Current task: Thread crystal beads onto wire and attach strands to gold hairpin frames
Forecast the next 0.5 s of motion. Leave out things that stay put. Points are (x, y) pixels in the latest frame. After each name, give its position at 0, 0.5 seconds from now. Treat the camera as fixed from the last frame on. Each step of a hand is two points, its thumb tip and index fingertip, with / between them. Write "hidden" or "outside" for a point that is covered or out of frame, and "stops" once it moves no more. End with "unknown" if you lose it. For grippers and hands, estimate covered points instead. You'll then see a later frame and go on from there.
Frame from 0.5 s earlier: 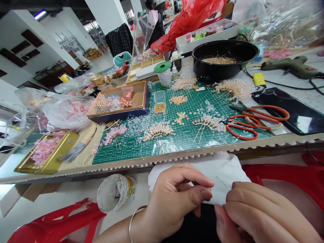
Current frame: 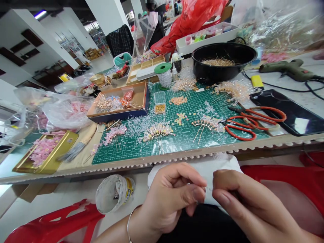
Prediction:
left hand: (206, 195)/(203, 188) (212, 198)/(221, 193)
right hand: (214, 197)/(223, 212) (217, 182)/(217, 201)

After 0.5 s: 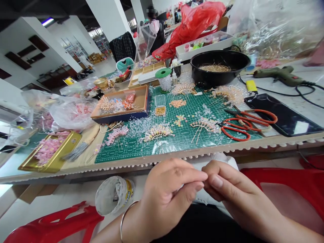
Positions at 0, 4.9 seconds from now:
left hand: (203, 185)/(211, 180) (193, 204)/(197, 201)

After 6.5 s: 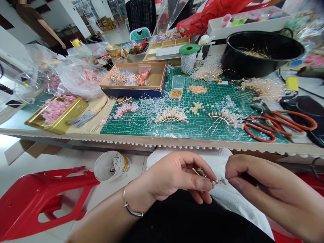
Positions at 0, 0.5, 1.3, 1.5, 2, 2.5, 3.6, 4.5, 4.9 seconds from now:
small beaded hairpin with flowers and wire: (211, 180) (214, 185) (215, 181) (214, 181) (215, 182) (214, 180) (202, 148) (186, 132) (189, 137)
left hand: (220, 190)/(214, 181) (221, 196)/(216, 183) (219, 190)/(214, 178) (218, 188)/(214, 177) (219, 188)/(214, 177) (219, 187)/(212, 177) (209, 148)/(195, 146) (187, 136)/(180, 133) (190, 139)/(181, 136)
right hand: (227, 178)/(231, 188) (219, 176)/(224, 185) (219, 174)/(220, 181) (220, 174)/(219, 179) (216, 175)/(219, 183) unknown

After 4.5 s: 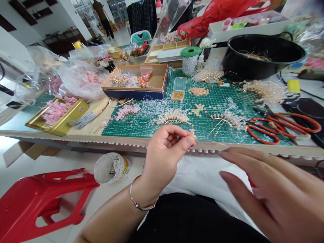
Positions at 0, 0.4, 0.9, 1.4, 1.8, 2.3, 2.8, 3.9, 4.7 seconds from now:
small beaded hairpin with flowers and wire: (192, 134) (194, 139) (188, 141) (205, 149) (207, 169) (218, 152) (231, 182) (227, 170) (230, 180)
left hand: (193, 138)/(186, 135) (196, 141)/(187, 138) (198, 144)/(185, 136) (218, 155)/(203, 141) (218, 185)/(230, 155) (234, 175)/(219, 159) (225, 178)/(220, 179) (222, 182)/(220, 175) (232, 187)/(227, 183)

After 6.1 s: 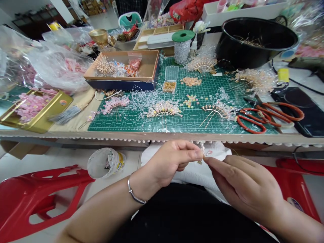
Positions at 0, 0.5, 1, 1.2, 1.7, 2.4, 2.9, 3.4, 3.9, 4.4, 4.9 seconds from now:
small beaded hairpin with flowers and wire: (204, 155) (204, 150) (207, 163) (205, 166) (203, 163) (209, 153) (208, 160) (209, 163) (211, 164) (205, 174) (213, 155)
left hand: (208, 154)/(200, 157) (212, 151)/(201, 158) (217, 177)/(204, 176) (212, 178)/(199, 175) (204, 166)/(200, 168) (198, 171)/(198, 173) (197, 159)/(194, 161) (197, 169)/(197, 170) (199, 168)/(199, 167) (206, 165)/(205, 170) (206, 158)/(202, 160)
right hand: (213, 168)/(202, 161) (217, 169)/(208, 162) (214, 171)/(203, 163) (206, 168)/(205, 177) (204, 164)/(208, 174) (210, 152)/(213, 163) (208, 157)/(216, 170) (210, 160)/(208, 164) (211, 160)/(209, 167) (202, 172)/(205, 181) (206, 162)/(209, 172)

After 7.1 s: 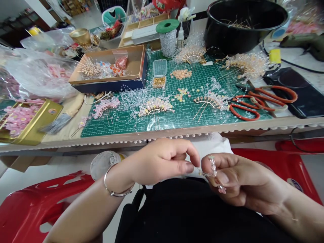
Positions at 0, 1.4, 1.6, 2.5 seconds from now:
small beaded hairpin with flowers and wire: (214, 173) (202, 168) (196, 156) (202, 159)
left hand: (197, 170)/(199, 171) (213, 172)/(197, 175) (200, 155)/(191, 163) (207, 164)/(197, 170)
right hand: (214, 179)/(210, 177) (214, 163)/(211, 170) (208, 159)/(205, 163) (198, 149)/(204, 154)

